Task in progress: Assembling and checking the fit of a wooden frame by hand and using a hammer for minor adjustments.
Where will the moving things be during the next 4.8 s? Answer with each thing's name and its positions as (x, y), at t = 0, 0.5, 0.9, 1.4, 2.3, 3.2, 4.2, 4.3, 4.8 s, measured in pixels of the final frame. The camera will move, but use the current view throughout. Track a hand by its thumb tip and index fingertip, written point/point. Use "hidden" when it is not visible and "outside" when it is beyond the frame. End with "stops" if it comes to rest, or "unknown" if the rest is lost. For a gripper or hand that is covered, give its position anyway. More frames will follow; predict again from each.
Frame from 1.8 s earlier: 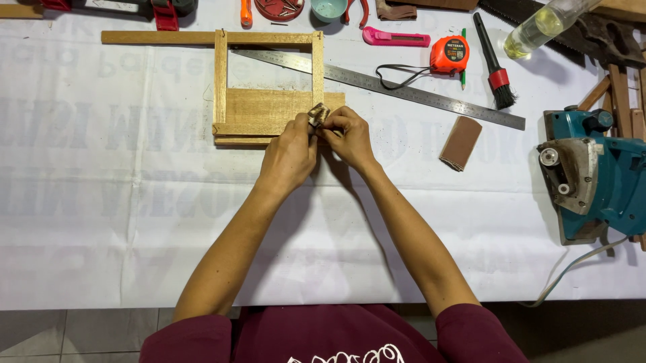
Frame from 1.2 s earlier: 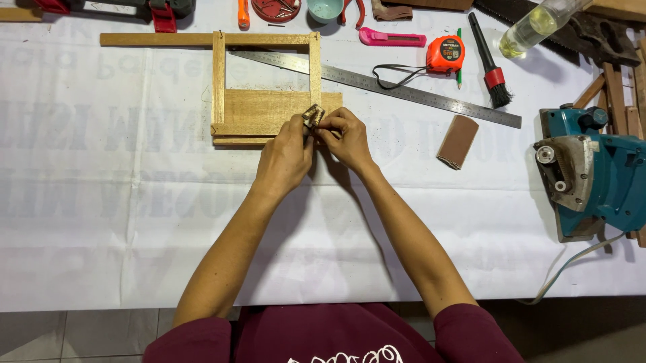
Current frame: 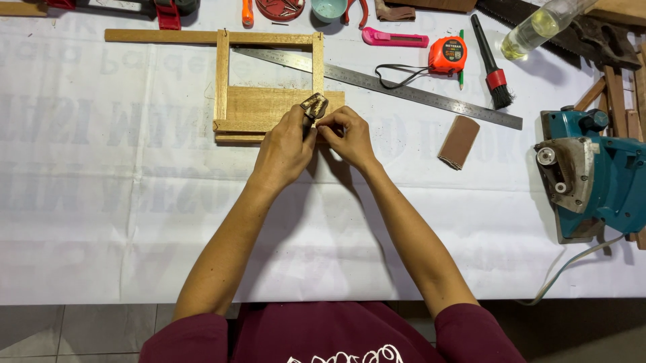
short-handled claw hammer: (312, 110) (316, 119) (316, 116) (313, 107) (314, 117) (313, 111) (300, 104) (300, 103) (312, 115)
left hand: (314, 130)/(303, 120) (313, 140)/(305, 122) (314, 134)/(305, 121) (316, 127)/(307, 117) (312, 135)/(305, 124) (314, 130)/(306, 119) (297, 133)/(292, 113) (298, 130)/(291, 111) (309, 137)/(302, 119)

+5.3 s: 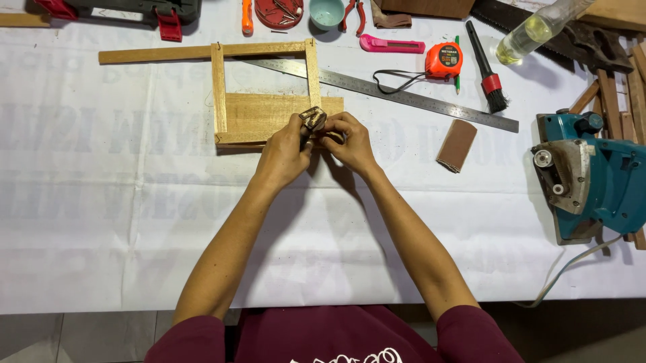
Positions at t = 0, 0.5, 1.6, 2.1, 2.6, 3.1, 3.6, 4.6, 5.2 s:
short-handled claw hammer: (311, 123) (326, 121) (483, 134) (536, 151) (529, 146) (526, 146) (526, 151) (491, 158) (491, 158)
left hand: (308, 147)/(301, 128) (323, 141)/(319, 121) (475, 150)/(478, 127) (528, 166)/(532, 145) (525, 163)/(527, 145) (525, 164)/(524, 147) (496, 139)/(501, 120) (272, 110)/(266, 91) (223, 108)/(212, 99)
right hand: (324, 140)/(323, 132) (334, 132)/(339, 111) (484, 157)/(501, 135) (545, 167)/(556, 154) (535, 163)/(549, 150) (534, 164)/(546, 151) (504, 145)/(512, 130) (285, 113)/(282, 95) (293, 110)/(310, 82)

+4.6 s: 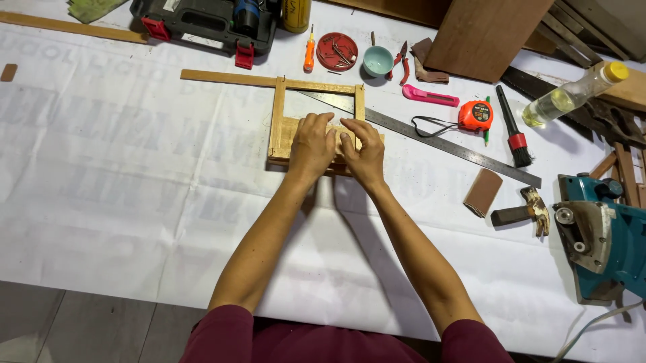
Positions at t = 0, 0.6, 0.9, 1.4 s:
wooden frame with one long rail: (317, 124) (314, 115) (313, 115) (306, 99)
left hand: (332, 131)/(330, 115) (284, 126)/(276, 117) (279, 125)/(274, 114) (262, 116)/(251, 91)
right hand: (343, 135)/(343, 120) (343, 136)/(361, 114) (347, 135)/(361, 114) (341, 122)/(358, 97)

